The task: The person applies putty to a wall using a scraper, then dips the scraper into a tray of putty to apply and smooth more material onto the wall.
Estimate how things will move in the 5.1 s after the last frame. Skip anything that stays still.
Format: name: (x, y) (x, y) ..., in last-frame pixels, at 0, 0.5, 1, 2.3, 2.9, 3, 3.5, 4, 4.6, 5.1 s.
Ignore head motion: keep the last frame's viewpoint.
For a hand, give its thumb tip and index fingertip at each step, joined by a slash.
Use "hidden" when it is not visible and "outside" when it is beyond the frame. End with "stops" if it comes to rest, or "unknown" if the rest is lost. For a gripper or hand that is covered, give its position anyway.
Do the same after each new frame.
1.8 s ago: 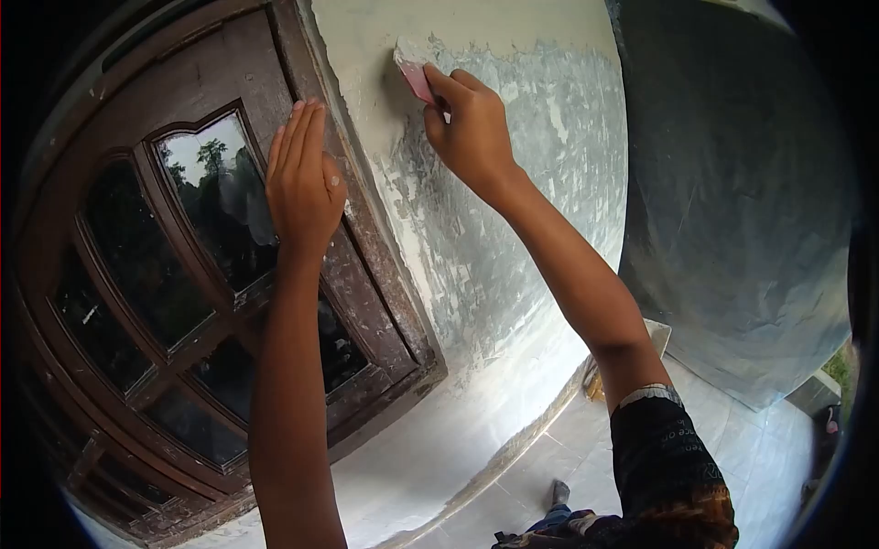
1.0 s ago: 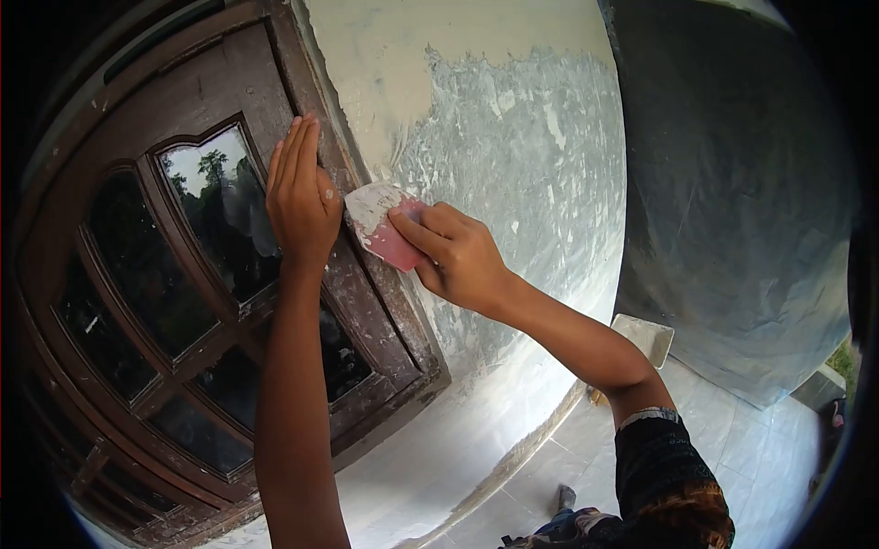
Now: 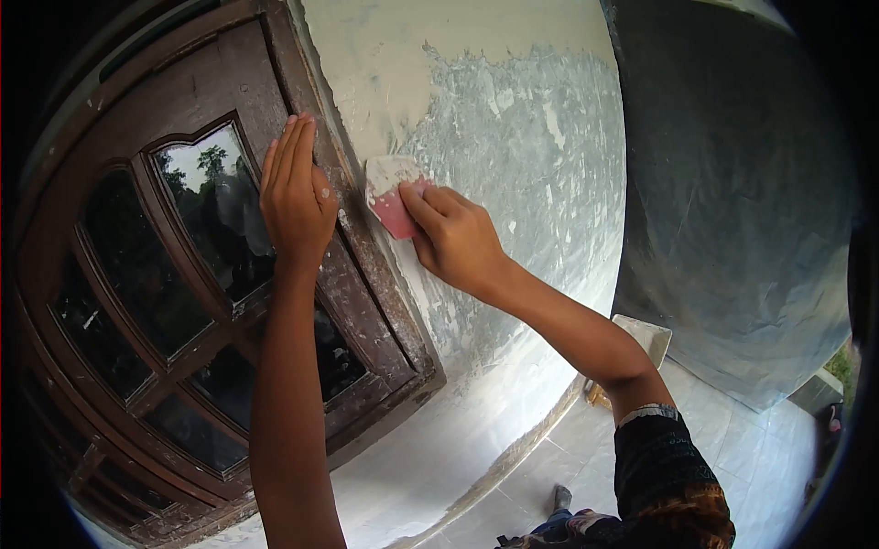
pink plastic putty scraper: (394, 194) (463, 51) (416, 124) (427, 87) (403, 174) (411, 125) (435, 95) (444, 73) (444, 62) (427, 108)
right hand: (420, 226)/(403, 186) (460, 78)/(452, 81) (432, 163)/(424, 129) (450, 117)/(442, 95) (433, 204)/(413, 168) (436, 165)/(423, 127) (447, 133)/(443, 97) (457, 108)/(453, 83) (459, 94)/(459, 79) (443, 139)/(443, 120)

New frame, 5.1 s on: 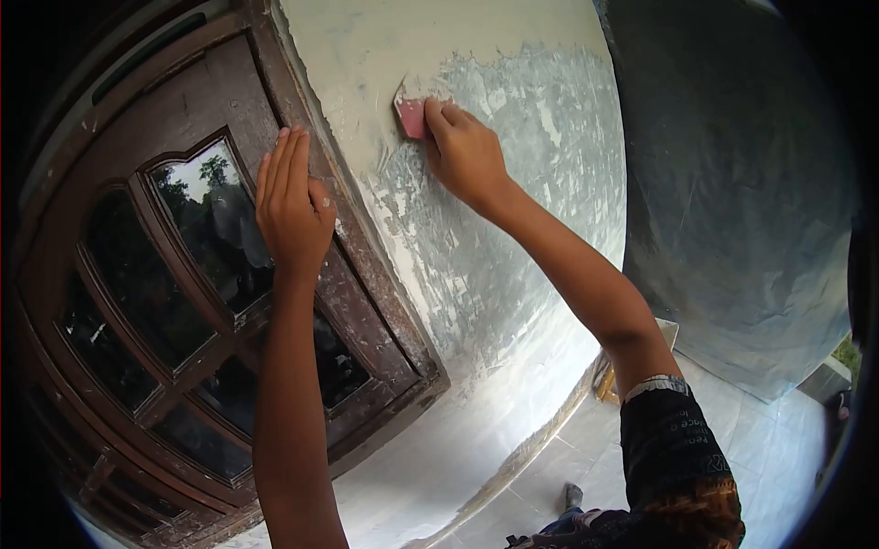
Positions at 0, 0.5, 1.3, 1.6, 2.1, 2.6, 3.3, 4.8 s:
pink plastic putty scraper: (416, 108) (412, 104) (437, 66) (389, 199) (385, 185) (395, 131) (425, 96) (434, 154)
right hand: (434, 139)/(433, 120) (428, 138)/(426, 113) (446, 104)/(443, 82) (415, 215)/(396, 175) (413, 204)/(393, 165) (421, 164)/(408, 131) (440, 132)/(433, 100) (452, 171)/(442, 138)

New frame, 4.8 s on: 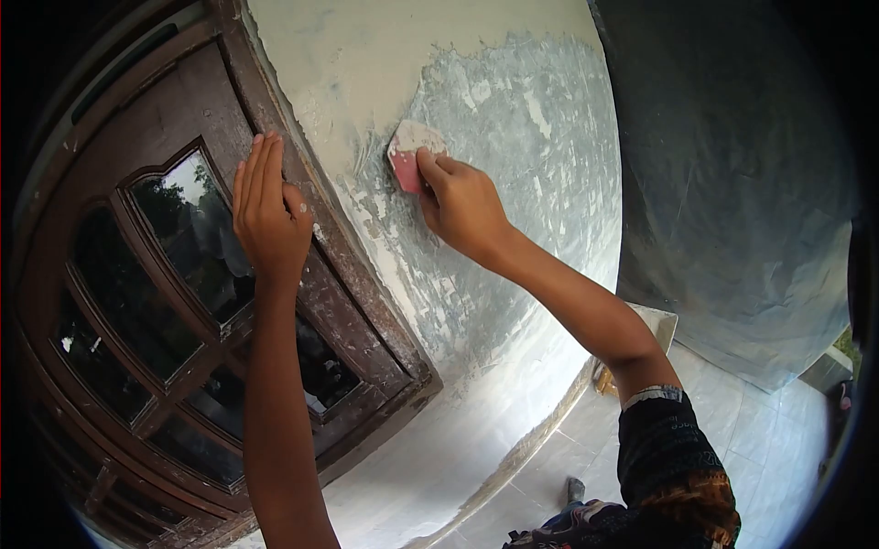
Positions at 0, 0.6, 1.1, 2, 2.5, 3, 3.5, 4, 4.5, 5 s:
pink plastic putty scraper: (413, 155) (394, 185) (386, 184) (395, 202) (393, 180) (398, 254) (552, 276) (638, 287) (649, 289) (654, 292)
right hand: (433, 173)/(421, 138) (419, 206)/(405, 166) (414, 208)/(399, 168) (418, 220)/(406, 178) (423, 201)/(409, 162) (427, 274)/(408, 245) (563, 281)/(554, 293) (647, 291)/(639, 292) (655, 291)/(649, 291) (657, 291)/(654, 294)

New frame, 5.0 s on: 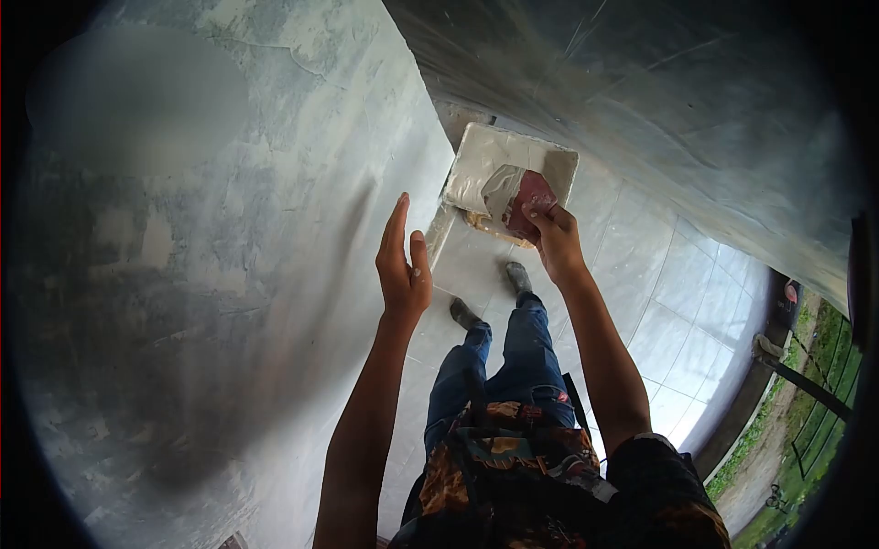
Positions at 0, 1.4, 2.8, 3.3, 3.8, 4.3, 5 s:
pink plastic putty scraper: (518, 200) (489, 189) (477, 205) (376, 392) outside outside hidden
left hand: (412, 234)/(404, 198) (461, 207)/(448, 197) (434, 232)/(413, 212) (309, 534)/(260, 472) outside outside unknown
right hand: (525, 204)/(519, 202) (494, 192)/(496, 190) (492, 196)/(476, 200) (402, 386)/(384, 378) outside outside unknown

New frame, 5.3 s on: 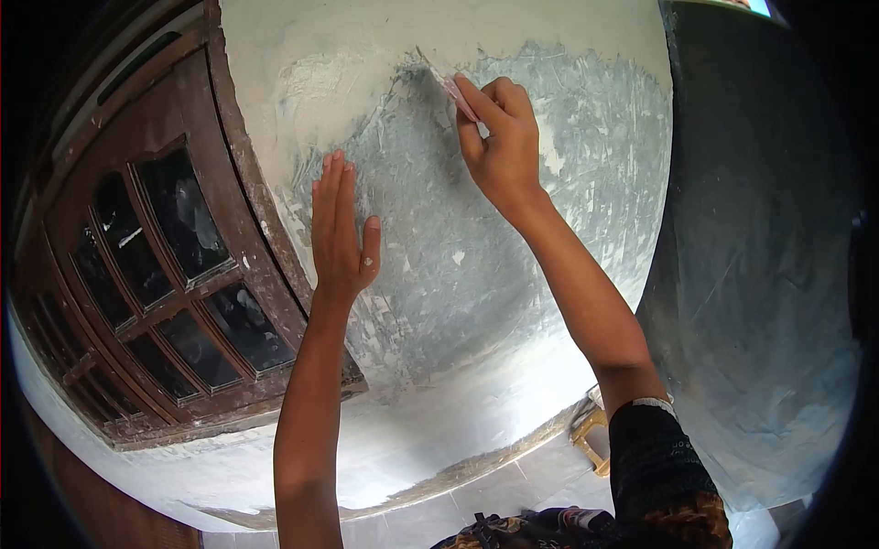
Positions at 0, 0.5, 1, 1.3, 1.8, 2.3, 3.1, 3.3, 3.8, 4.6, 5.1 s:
pink plastic putty scraper: (452, 91) (410, 133) (403, 106) (387, 188) (394, 193) (395, 199) (408, 144) (409, 150) (418, 110) (415, 201) (365, 185)
left hand: (375, 213)/(353, 163) (366, 222)/(346, 169) (362, 224)/(340, 170) (361, 222)/(337, 168) (366, 225)/(343, 179) (366, 222)/(347, 179) (363, 220)/(344, 179) (362, 220)/(345, 178) (361, 222)/(344, 179) (363, 221)/(346, 179) (364, 244)/(350, 206)
right hand: (462, 115)/(458, 86) (426, 174)/(410, 138) (414, 150)/(406, 112) (408, 206)/(395, 174) (415, 205)/(404, 170) (420, 210)/(404, 175) (425, 163)/(414, 134) (428, 185)/(413, 151) (438, 145)/(429, 110) (436, 212)/(427, 185) (391, 199)/(387, 172)

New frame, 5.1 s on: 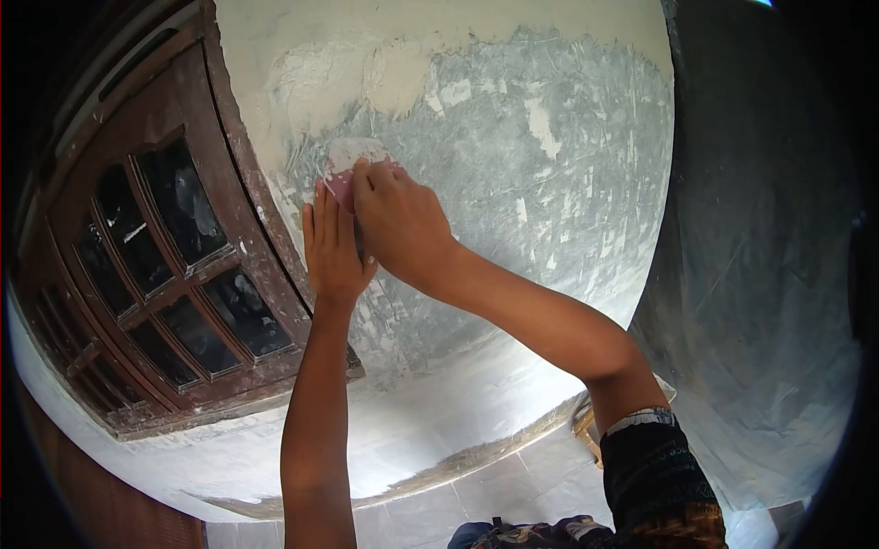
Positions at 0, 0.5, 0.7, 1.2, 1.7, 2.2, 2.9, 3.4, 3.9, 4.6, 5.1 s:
pink plastic putty scraper: (354, 169) (342, 143) (382, 72) (359, 69) (377, 92) (368, 114) (332, 107) (363, 81) (385, 77) (425, 114) (426, 124)
right hand: (380, 182)/(376, 156) (359, 173)/(354, 154) (392, 108)/(390, 98) (366, 102)/(369, 94) (384, 123)/(386, 113) (373, 143)/(369, 116) (348, 152)/(335, 118) (378, 125)/(362, 92) (403, 120)/(385, 83) (430, 144)/(420, 115) (433, 152)/(422, 121)

